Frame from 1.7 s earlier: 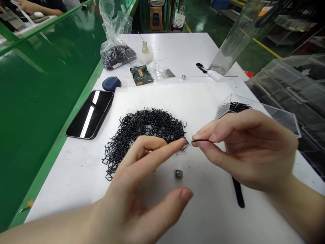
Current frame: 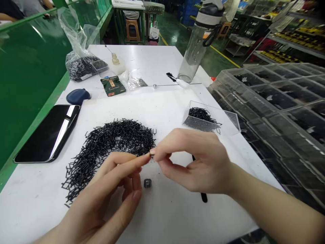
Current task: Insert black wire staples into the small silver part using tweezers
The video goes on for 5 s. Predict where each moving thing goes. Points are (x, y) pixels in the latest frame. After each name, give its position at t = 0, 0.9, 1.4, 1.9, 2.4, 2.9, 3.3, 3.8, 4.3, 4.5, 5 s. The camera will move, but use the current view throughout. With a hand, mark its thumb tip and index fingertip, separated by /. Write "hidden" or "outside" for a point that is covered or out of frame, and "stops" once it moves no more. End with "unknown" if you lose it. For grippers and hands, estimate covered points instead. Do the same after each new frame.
black tweezers: (204, 197) (204, 197) (201, 180) (157, 141) (161, 143) (168, 145) (167, 147) (167, 145) (168, 146) (166, 146) (163, 149)
small silver metal part: (147, 183) (147, 184) (148, 190) (149, 192) (150, 193) (150, 193) (151, 193) (151, 194) (150, 193) (151, 193) (151, 187)
left hand: (129, 188)/(149, 157) (141, 185)/(154, 183) (149, 189)/(153, 186) (145, 189)/(153, 192) (145, 190)/(151, 194) (145, 189)/(149, 195) (149, 189)/(149, 196) (146, 191)/(145, 202) (148, 187)/(157, 187) (147, 187)/(146, 199) (150, 186)/(152, 190)
right hand: (162, 153)/(161, 171) (216, 102)/(213, 104) (186, 159)/(183, 154) (164, 141)/(162, 148) (151, 168)/(151, 151) (165, 156)/(162, 157) (166, 162)/(163, 157) (163, 159)/(162, 159) (167, 163)/(163, 156) (165, 162)/(161, 157) (163, 164)/(161, 162)

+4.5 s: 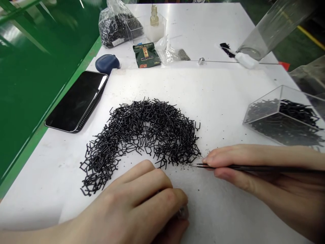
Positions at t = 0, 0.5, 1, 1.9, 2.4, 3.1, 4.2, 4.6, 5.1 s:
black tweezers: (267, 169) (280, 173) (266, 208) (261, 202) (258, 197) hidden hidden (259, 203) (255, 198)
small silver metal part: (183, 212) (184, 202) (185, 205) (187, 205) (186, 204) (185, 204) (183, 200) stops
left hand: (177, 199)/(177, 219) (183, 201)/(185, 206) (186, 202)/(188, 209) (187, 204)/(182, 211) (187, 208)/(182, 218) (186, 204)/(185, 214) (178, 198)/(181, 208) (181, 197)/(175, 215) (182, 199)/(172, 217)
right hand: (209, 174)/(208, 165) (213, 180)/(212, 178) (206, 210)/(204, 219) (209, 211)/(202, 208) (209, 211)/(202, 211) unknown

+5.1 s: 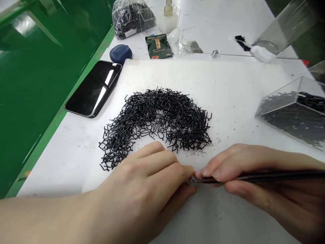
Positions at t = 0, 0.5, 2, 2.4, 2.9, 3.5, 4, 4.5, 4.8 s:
black tweezers: (264, 177) (284, 141) (266, 173) (264, 172) (270, 179) (277, 186) (274, 194) stops
black wire staple: hidden hidden hidden hidden hidden hidden hidden (180, 111) (260, 129)
left hand: (191, 178)/(181, 194) (184, 177)/(187, 194) (185, 175)/(190, 189) (185, 172)/(189, 186) (185, 174)/(186, 189) (182, 180)/(190, 183) (187, 187)/(195, 184) (187, 188)/(193, 186) (186, 189)/(197, 190)
right hand: (216, 192)/(209, 182) (230, 149)/(227, 143) (210, 181)/(209, 185) (214, 187)/(211, 190) unknown

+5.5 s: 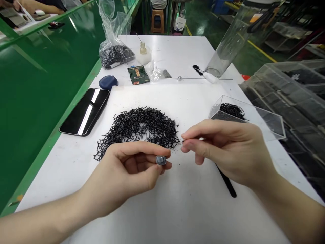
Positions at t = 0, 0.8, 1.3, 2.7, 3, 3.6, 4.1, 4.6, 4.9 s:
small silver metal part: (161, 161) (163, 150) (165, 155) (164, 160) (166, 162) (165, 165) (166, 163) (165, 159) (162, 160)
black wire staple: (184, 141) (179, 151) (177, 155) (180, 161) (180, 164) (179, 166) (179, 163) (178, 158) (189, 144)
left hand: (165, 177)/(171, 158) (170, 156)/(168, 143) (173, 163)/(167, 148) (180, 175)/(168, 154) (179, 181)/(168, 156) (179, 184)/(168, 157) (179, 185)/(170, 157) (179, 179)/(168, 154) (173, 167)/(179, 158)
right hand: (178, 146)/(182, 143) (179, 152)/(182, 131) (180, 155)/(187, 139) (182, 159)/(182, 157) (185, 163)/(185, 163) (181, 161)/(183, 162) (183, 162)/(187, 162) (182, 156)/(189, 152) (184, 147)/(202, 138)

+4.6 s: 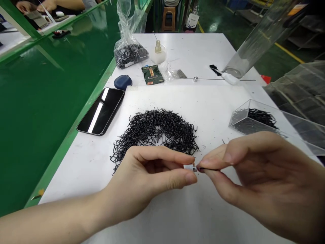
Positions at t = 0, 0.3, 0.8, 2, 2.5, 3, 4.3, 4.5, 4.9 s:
small silver metal part: (190, 167) (186, 168) hidden (188, 183) stops
black wire staple: (206, 169) (218, 153) (217, 153) (213, 151) (217, 152) (219, 152) (221, 150) (223, 152) (226, 151)
left hand: (208, 193)/(196, 163) (199, 178)/(210, 170) (184, 182)/(191, 192) (199, 197)/(217, 160) (181, 181)/(227, 160) (174, 168)/(228, 160) (172, 169)/(229, 158) (170, 167)/(227, 159) (178, 179)/(227, 152)
right hand: (207, 165)/(225, 165) (209, 155)/(241, 150) (210, 158)/(239, 151) (206, 153)/(233, 148) (209, 155)/(241, 149) (210, 153)/(244, 145) (210, 151)/(240, 119) (213, 151)/(241, 120) (219, 150)/(252, 125)

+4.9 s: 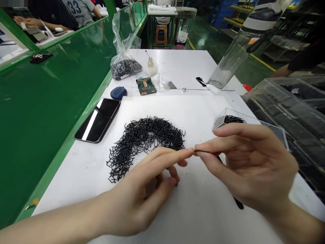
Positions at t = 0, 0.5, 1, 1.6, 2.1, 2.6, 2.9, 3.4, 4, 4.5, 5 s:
black tweezers: (237, 201) (237, 201) (237, 201) (237, 201) (234, 172) (233, 150) (233, 134) (219, 137) (219, 142) stops
black wire staple: (202, 151) (202, 151) (202, 153) (244, 110) hidden hidden hidden hidden hidden hidden hidden
left hand: (167, 179)/(200, 152) (163, 190)/(201, 153) (164, 195)/(208, 159) (163, 181)/(194, 184) (165, 178)/(180, 175) (165, 179)/(180, 178) (168, 178)/(179, 178) (171, 177)/(179, 180) stops
right hand: (199, 152)/(214, 131) (199, 151)/(215, 132) (199, 154)/(204, 153) (243, 112)/(250, 111) (214, 162)/(213, 153) unknown

